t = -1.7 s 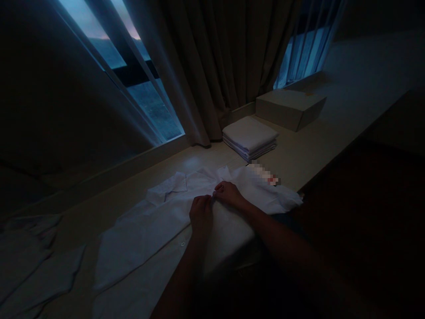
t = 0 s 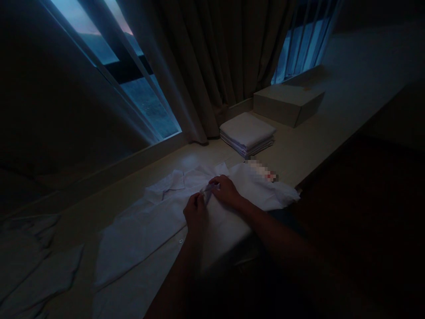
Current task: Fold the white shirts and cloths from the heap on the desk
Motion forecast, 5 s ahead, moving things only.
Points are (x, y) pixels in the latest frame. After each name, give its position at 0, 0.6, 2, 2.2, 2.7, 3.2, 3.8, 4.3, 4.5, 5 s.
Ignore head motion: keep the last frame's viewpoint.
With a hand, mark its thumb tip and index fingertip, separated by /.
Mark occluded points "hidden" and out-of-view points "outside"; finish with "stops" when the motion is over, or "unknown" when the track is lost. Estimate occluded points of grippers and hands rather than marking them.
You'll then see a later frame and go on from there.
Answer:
white collared long-sleeve shirt: (195, 220) (195, 221) (190, 224) (185, 229) (181, 235) (181, 233) (186, 224) (147, 258) (151, 254) (141, 262)
left hand: (202, 197)/(202, 194) (203, 198)/(202, 199) (160, 221)/(147, 214) (132, 240)/(116, 236) (100, 271)/(96, 264) (107, 258)/(99, 254) (230, 203)/(225, 187) (228, 203)/(223, 189) stops
right hand: (214, 190)/(210, 183) (213, 185)/(215, 185) (203, 209)/(206, 190) (203, 210)/(206, 191) (204, 211)/(204, 194) (250, 186)/(249, 178) (286, 194)/(287, 187) (219, 108)/(212, 109) (174, 23)/(172, 34) (134, 92)/(139, 79)

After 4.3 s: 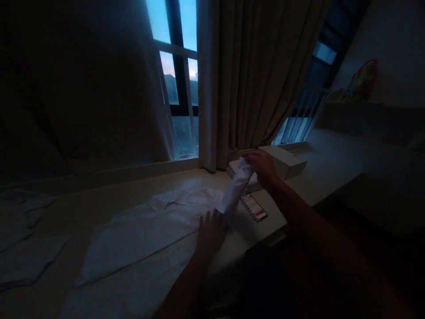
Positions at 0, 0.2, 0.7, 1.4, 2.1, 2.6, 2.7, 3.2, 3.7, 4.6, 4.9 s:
white collared long-sleeve shirt: (174, 241) (168, 244) (152, 251) (129, 245) (135, 243) (102, 261) (92, 270) (133, 259) (164, 251) (168, 248) (166, 246)
left hand: (227, 226)/(224, 212) (227, 226)/(223, 212) (226, 227)/(223, 213) (223, 228)/(219, 212) (221, 227)/(219, 213) (223, 226)/(216, 214) (224, 226)/(219, 216) (222, 227)/(220, 229) (155, 248)/(157, 246) (98, 260)/(86, 265) (96, 263)/(86, 257)
right hand: (247, 158)/(242, 156) (238, 121)/(234, 122) (207, 138)/(213, 135) (193, 138)/(199, 136) (224, 116)/(225, 119) (171, 117)/(177, 123) (147, 136)/(154, 140) (173, 191)/(175, 193) (221, 228)/(219, 216) (225, 223)/(222, 212) (219, 201)/(216, 195)

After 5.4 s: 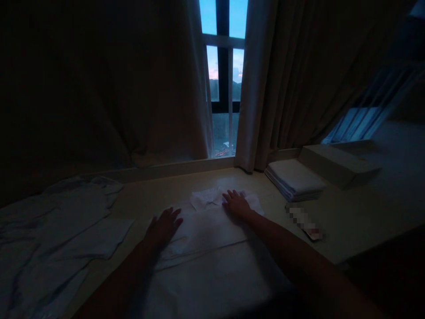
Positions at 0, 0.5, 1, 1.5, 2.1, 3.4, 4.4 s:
left hand: (179, 220)/(179, 210) (176, 221)/(171, 208) (176, 219)/(170, 208) (166, 252)/(167, 236) (172, 244)/(159, 232) (169, 245)/(165, 232) (175, 239)/(165, 225)

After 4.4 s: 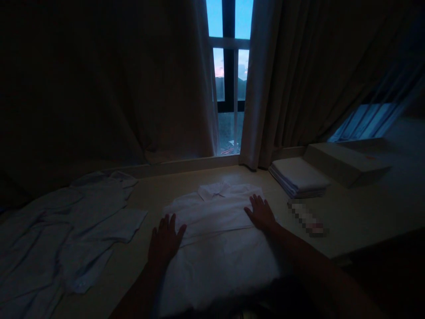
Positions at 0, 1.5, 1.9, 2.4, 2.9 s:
left hand: (183, 228)/(174, 216) (201, 203)/(197, 194) (194, 206)/(187, 197) (191, 210)/(186, 199) (190, 207)/(181, 197)
right hand: (246, 208)/(251, 198) (247, 207)/(250, 196) (247, 207)/(250, 196) (228, 196)/(232, 187) (243, 196)/(247, 185)

